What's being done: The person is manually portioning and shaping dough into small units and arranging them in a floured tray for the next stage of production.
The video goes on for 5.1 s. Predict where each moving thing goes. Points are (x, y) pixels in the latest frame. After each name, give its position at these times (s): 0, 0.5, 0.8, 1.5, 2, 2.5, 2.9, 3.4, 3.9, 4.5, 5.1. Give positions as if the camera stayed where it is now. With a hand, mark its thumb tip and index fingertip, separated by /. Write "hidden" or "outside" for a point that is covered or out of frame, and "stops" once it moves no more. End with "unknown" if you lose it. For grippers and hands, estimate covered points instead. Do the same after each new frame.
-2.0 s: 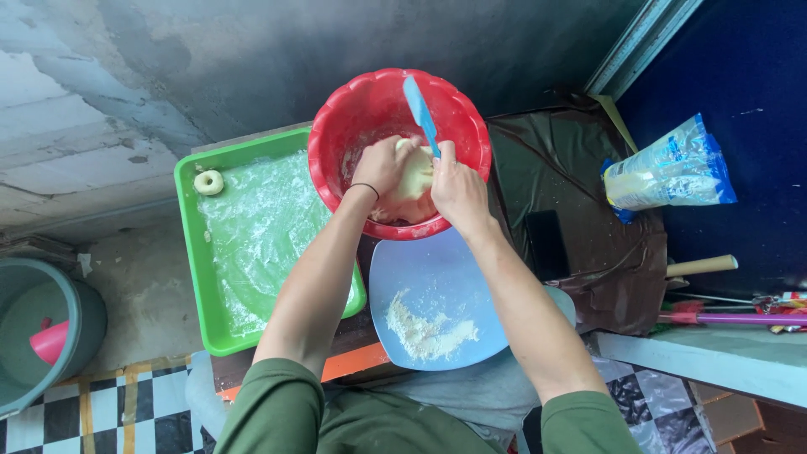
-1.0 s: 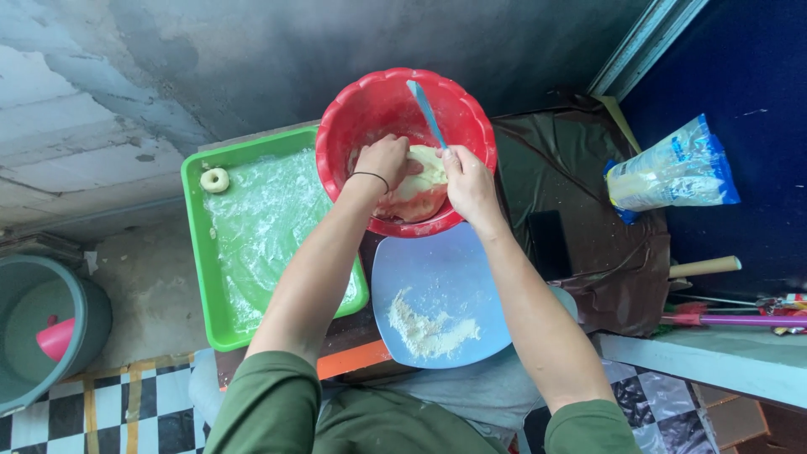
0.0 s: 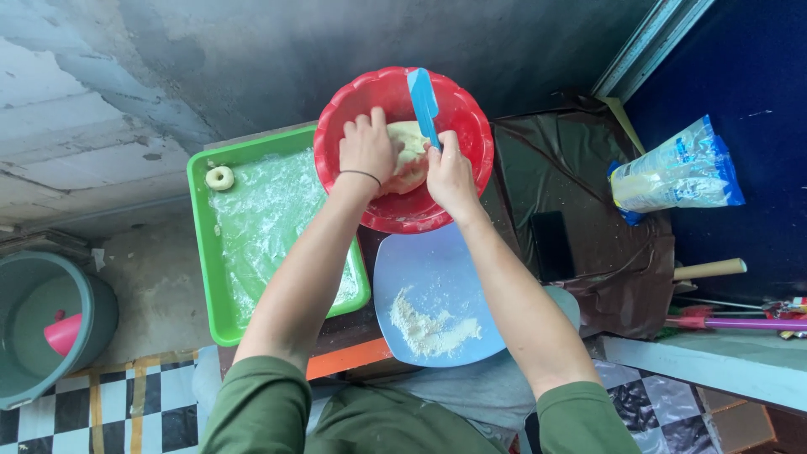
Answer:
blue plastic spatula: (426, 116) (426, 151) (422, 141) (409, 168) (410, 171) (410, 178) stops
large lump of dough: (403, 158) (394, 170) (398, 177) (388, 176) stops
small piece of dough: hidden hidden hidden (410, 130) (378, 67) (425, 204) (391, 220) hidden hidden (423, 269) (438, 273)
left hand: (401, 148)/(376, 118) (394, 145)/(387, 136) (404, 140)/(397, 137) (411, 135)/(409, 127) (386, 67)/(378, 72) (412, 200)/(431, 189) (386, 190)/(417, 190) (350, 227)/(406, 198) (413, 264)/(453, 261) (427, 262)/(432, 244) (438, 273)/(436, 265)
right hand: (431, 149)/(429, 144) (437, 170)/(428, 173) (422, 158)/(410, 161) (402, 173)/(396, 181) (424, 190)/(431, 169) (409, 212)/(412, 185) (392, 265)/(383, 227) (344, 328)/(353, 246) (413, 262)/(453, 245) (435, 279)/(443, 244) (441, 282)/(448, 265)

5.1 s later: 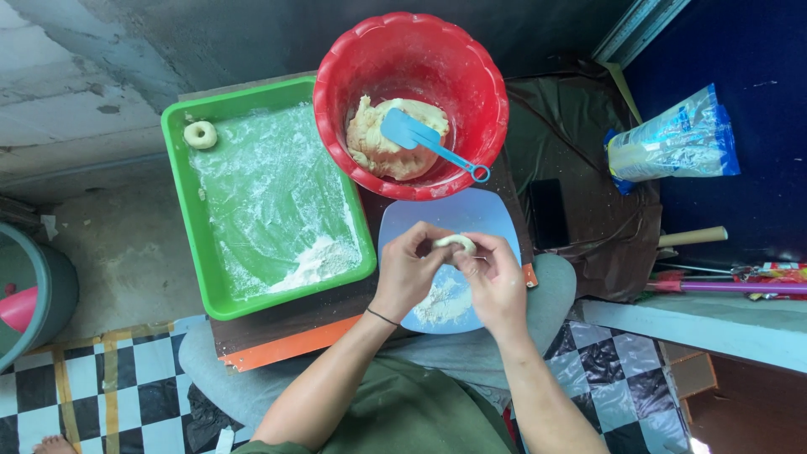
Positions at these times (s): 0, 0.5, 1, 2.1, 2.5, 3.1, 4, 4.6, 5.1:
small piece of dough: (455, 243) (466, 236) (462, 231) hidden hidden hidden (442, 310) hidden hidden
left hand: (454, 244)/(452, 235) (465, 237)/(466, 220) (458, 234)/(462, 212) (364, 205)/(419, 167) (443, 252)/(463, 213) (465, 262)/(506, 229) (404, 194)/(453, 161) (399, 201)/(447, 169) (408, 206)/(458, 191)
right hand: (460, 253)/(466, 235) (480, 234)/(484, 226) (472, 236)/(477, 223) (386, 319)/(400, 203) (432, 293)/(456, 192) (430, 329)/(446, 230) (418, 335)/(436, 214) (401, 327)/(425, 203) (416, 232)/(429, 173)

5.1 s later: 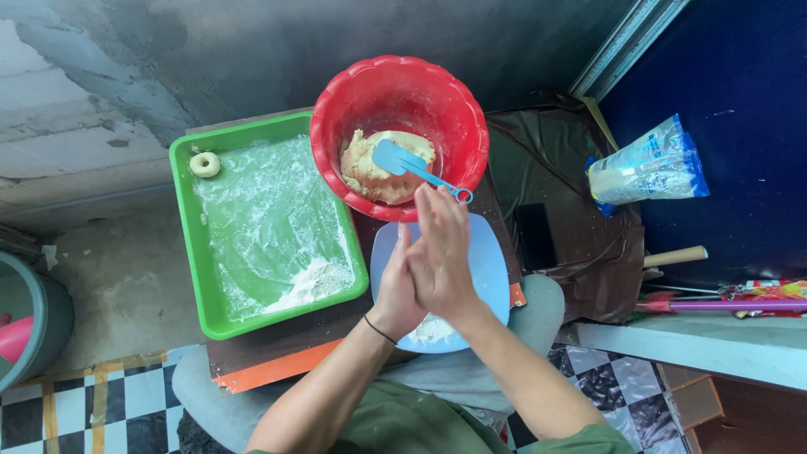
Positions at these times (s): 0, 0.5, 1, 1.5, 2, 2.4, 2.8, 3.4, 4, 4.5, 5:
small piece of dough: hidden (366, 219) (331, 274) (349, 267) (370, 241) (409, 239) (433, 262) (440, 273) (450, 267) (456, 261) (457, 261)
left hand: (399, 225)/(446, 212) (373, 207)/(387, 198) (326, 246)/(344, 238) (349, 238)/(367, 228) (360, 202)/(392, 191) (415, 235)/(411, 186) (439, 265)/(437, 245) (429, 269)/(438, 265) (441, 264)/(441, 254) (451, 265)/(445, 251) (439, 264)/(437, 255)
right hand: (406, 248)/(418, 194) (401, 140)/(374, 129) (355, 151)/(360, 143) (373, 117)/(370, 119) (370, 277)/(362, 231) (420, 246)/(407, 239) (433, 268)/(431, 251) (454, 272)/(453, 256) (472, 268)/(468, 255) (460, 267)/(467, 248) (472, 260)/(473, 245)

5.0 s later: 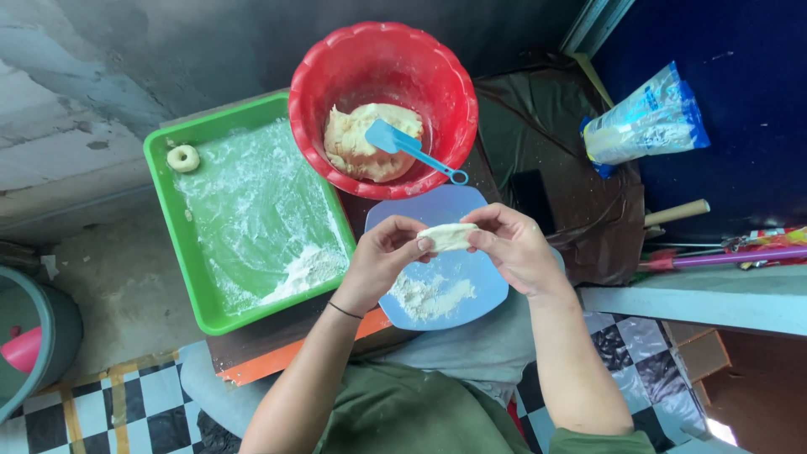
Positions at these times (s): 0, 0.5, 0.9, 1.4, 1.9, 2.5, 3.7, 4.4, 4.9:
small piece of dough: (449, 236) (462, 220) (430, 229) (439, 235) (458, 234) (449, 232) (442, 264) (450, 260) (447, 253)
left hand: (430, 241)/(428, 231) (455, 264)/(464, 238) (439, 236)/(434, 214) (423, 241)/(413, 228) (423, 253)/(420, 214) (395, 250)/(404, 261) (436, 276)/(421, 233) (451, 272)/(448, 240) (444, 259)/(437, 245)
right hand: (464, 234)/(464, 218) (473, 231)/(479, 209) (459, 243)/(455, 220) (461, 231)/(461, 220) (465, 234)/(463, 218) (451, 243)/(449, 226) (451, 269)/(448, 254) (468, 253)/(466, 242) (455, 257)/(450, 242)

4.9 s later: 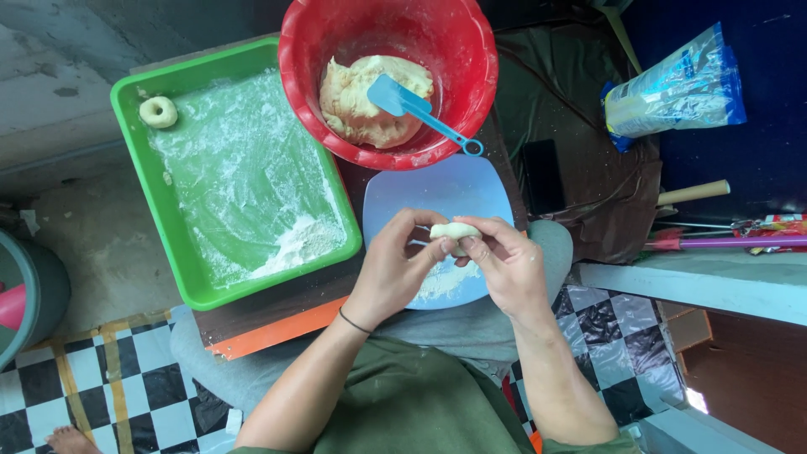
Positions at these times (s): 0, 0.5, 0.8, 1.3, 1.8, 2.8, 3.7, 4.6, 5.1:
small piece of dough: (455, 233) (455, 235) (451, 243) (449, 241) (451, 207) (456, 236) (415, 255) hidden hidden
left hand: (452, 240)/(444, 223) (448, 249)/(449, 242) (439, 240)/(441, 237) (441, 247)/(440, 243) (438, 223)/(430, 177) (458, 232)/(471, 240) (386, 188)/(439, 161) (368, 213)/(447, 173) (394, 208)/(443, 177)
right hand: (464, 237)/(459, 220) (474, 229)/(471, 218) (478, 247)/(467, 227) (465, 240)/(460, 227) (476, 210)/(471, 183) (437, 229)/(428, 199) (378, 272)/(389, 167) (404, 281)/(421, 166) (351, 374)/(353, 262)

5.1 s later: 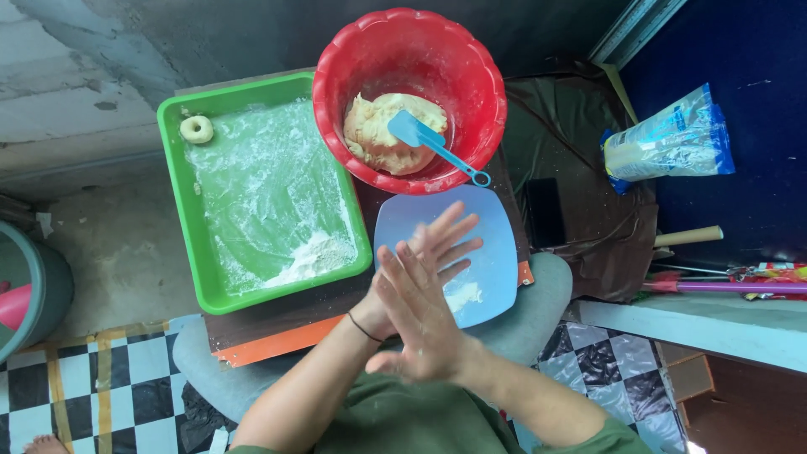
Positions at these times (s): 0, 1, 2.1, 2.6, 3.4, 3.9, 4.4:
small piece of dough: hidden hidden hidden (416, 260) (426, 273) (434, 283) hidden
left hand: (411, 227)/(455, 204) (425, 248)/(461, 208) (451, 297)/(407, 240) (411, 224)/(426, 225) (400, 217)/(456, 200) (420, 275)/(422, 213) (429, 234)/(471, 220)
right hand: (361, 378)/(371, 272) (405, 335)/(413, 250) (389, 377)/(388, 263) (485, 270)/(461, 271) (398, 314)/(409, 225) (385, 346)/(389, 263) (374, 367)/(373, 281)

